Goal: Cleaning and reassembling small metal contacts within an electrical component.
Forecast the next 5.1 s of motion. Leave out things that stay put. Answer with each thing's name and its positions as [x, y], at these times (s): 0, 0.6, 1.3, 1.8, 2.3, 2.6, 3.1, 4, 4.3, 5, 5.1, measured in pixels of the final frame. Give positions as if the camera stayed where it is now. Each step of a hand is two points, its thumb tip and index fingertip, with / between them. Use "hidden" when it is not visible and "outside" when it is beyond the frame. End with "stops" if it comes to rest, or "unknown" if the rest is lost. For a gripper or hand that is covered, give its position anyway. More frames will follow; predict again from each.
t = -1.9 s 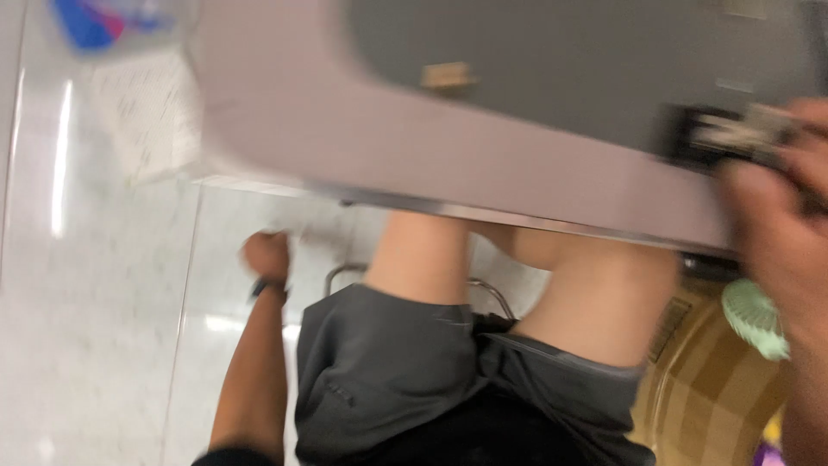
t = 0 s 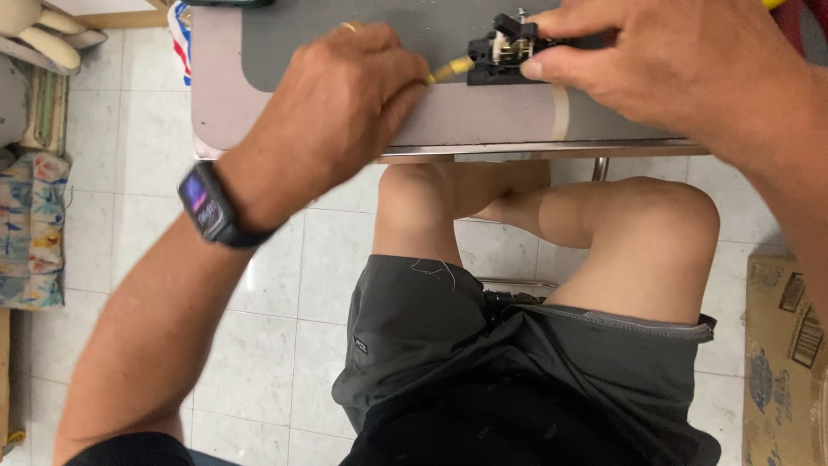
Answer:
black electrical switch assembly: [511, 54] [512, 47] [513, 46] [514, 46] [520, 41] [517, 42] [509, 44] [521, 28] stops
brass contact strip: [449, 70] [513, 73] [504, 75] [524, 73] [531, 55] [521, 53] [527, 57] [525, 46] stops
left hand: [418, 83]/[415, 92] [476, 59]/[466, 81] [483, 78]/[484, 71] [504, 77]/[509, 68] [508, 59]/[516, 46] [499, 58]/[503, 46] [485, 61]/[503, 54] [504, 43]/[512, 31] [498, 45]/[499, 32] stops
right hand: [537, 59]/[558, 41] [537, 49]/[534, 31] unknown

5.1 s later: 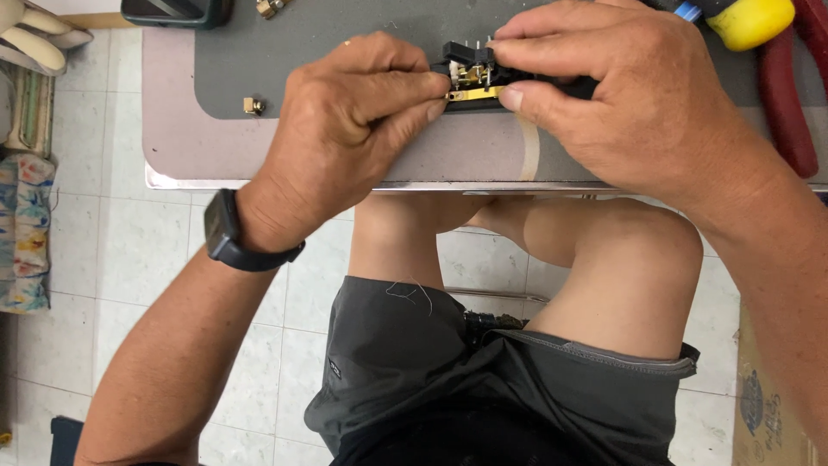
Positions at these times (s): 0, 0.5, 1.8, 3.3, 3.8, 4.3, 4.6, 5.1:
black electrical switch assembly: [474, 75] [476, 76] [486, 78] [495, 61] [482, 63] [468, 80] [465, 86] [472, 90]
brass contact strip: [474, 95] [480, 95] [483, 98] [478, 86] [456, 82] stops
left hand: [442, 98]/[453, 84] [449, 104]/[454, 90] [439, 95]/[454, 93] [453, 42]/[459, 32] [524, 134]/[450, 49] [504, 124]/[446, 74] [496, 126]/[442, 76] [490, 132]/[445, 83]
right hand: [512, 84]/[490, 55] [512, 85]/[497, 52] [502, 99]/[503, 54] [483, 130]/[523, 26] [543, 66]/[538, 36] [498, 86]/[516, 133] [477, 91]/[491, 129] [486, 98]/[498, 122]

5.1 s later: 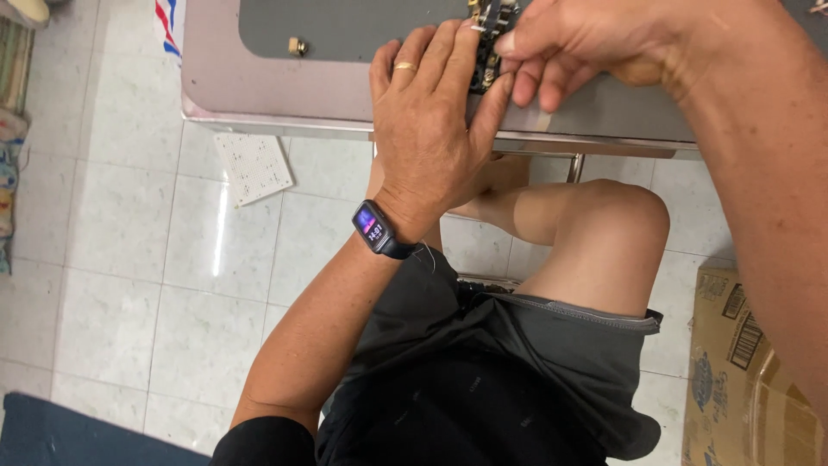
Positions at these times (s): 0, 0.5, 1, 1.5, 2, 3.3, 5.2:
black electrical switch assembly: [489, 41] [487, 39] [493, 38] [496, 27] [508, 56] [527, 56] [514, 54]
brass contact strip: [476, 32] [476, 32] [476, 32] [476, 32] [504, 71] [496, 73] [508, 63]
left hand: [504, 74]/[470, 28] [496, 70]/[466, 35] [509, 83]/[469, 39] [447, 60]/outside [478, 74]/[478, 64] [520, 39]/[528, 20] unknown
right hand: [497, 54]/[506, 78] [495, 48]/[497, 86] [501, 52]/[513, 81] [505, 80]/[525, 20] [533, 79]/[527, 33] [518, 49]/[522, 24] [529, 72]/[524, 27]

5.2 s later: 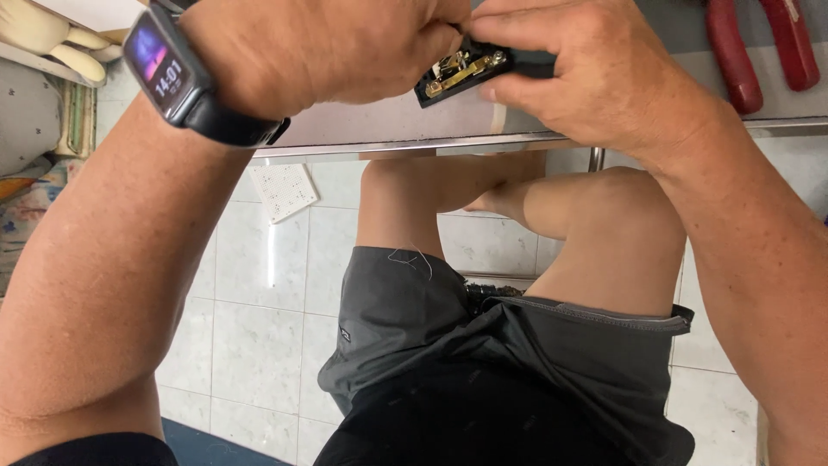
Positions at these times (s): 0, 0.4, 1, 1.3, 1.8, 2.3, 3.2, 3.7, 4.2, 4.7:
brass contact strip: [458, 78] [460, 80] [452, 98] [452, 98] [450, 93] [450, 97] [459, 114] [456, 87] stops
right hand: [483, 84]/[467, 40] [452, 87]/[455, 42] [492, 103]/[477, 35] [494, 80]/[480, 52] [488, 73]/[489, 81] [484, 76]/[479, 87] [492, 113]/[497, 93] [494, 71]/[490, 45] [491, 63]/[487, 39] [487, 66]/[484, 60]

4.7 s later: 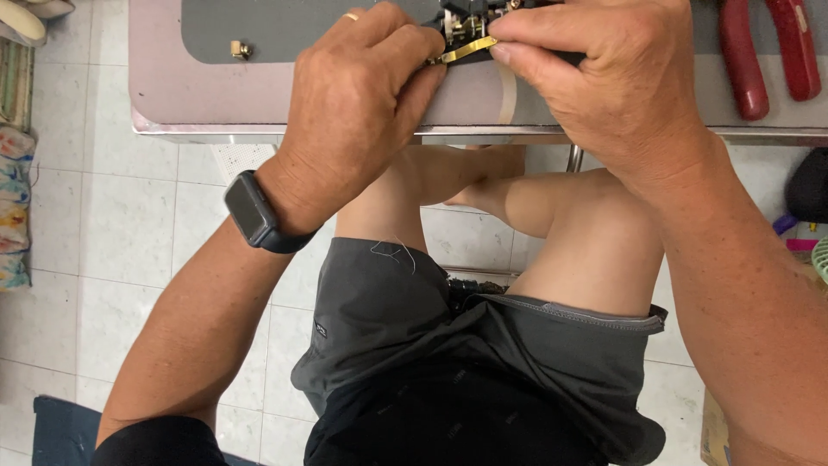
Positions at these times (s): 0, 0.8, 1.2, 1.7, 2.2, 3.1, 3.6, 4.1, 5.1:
black electrical switch assembly: [474, 26] [476, 22] [476, 22] [476, 22] [478, 23] [475, 16] [469, 1] [469, 1] [478, 15]
brass contact strip: [466, 49] [461, 67] [459, 56] [463, 41] [459, 34] [459, 26] [432, 56] [437, 155] [458, 26]
left hand: [438, 58]/[438, 51] [438, 69]/[443, 50] [432, 65]/[440, 41] [428, 53]/[436, 35] [414, 46]/[432, 31] [425, 50]/[430, 33] [407, 92]/[406, 86] [424, 164]/[432, 132] [429, 42]/[432, 29]
right hand: [497, 38]/[496, 30] [517, 54]/[499, 59] [570, 7]/outside [540, 33]/outside [527, 49]/outside [525, 45]/outside [464, 103]/[499, 32] [467, 179]/[462, 214] [521, 43]/outside

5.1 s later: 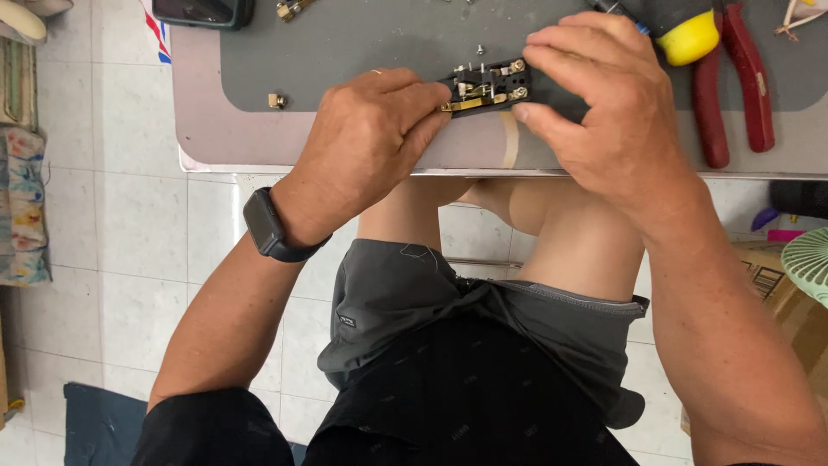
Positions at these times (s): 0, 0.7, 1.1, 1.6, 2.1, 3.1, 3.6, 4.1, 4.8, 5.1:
black electrical switch assembly: [484, 85] [486, 84] [490, 84] [488, 86] [484, 89] hidden hidden [481, 100] [472, 108] [459, 104]
brass contact strip: [468, 104] [474, 100] [478, 101] [478, 101] [471, 106] [479, 101] [473, 106] [467, 110] [465, 121] [454, 114]
left hand: [443, 108]/[445, 97] [447, 106]/[451, 84] [452, 105]/[457, 88] [455, 107]/[457, 96] [429, 102]/[428, 118] [450, 100]/[459, 88] unknown

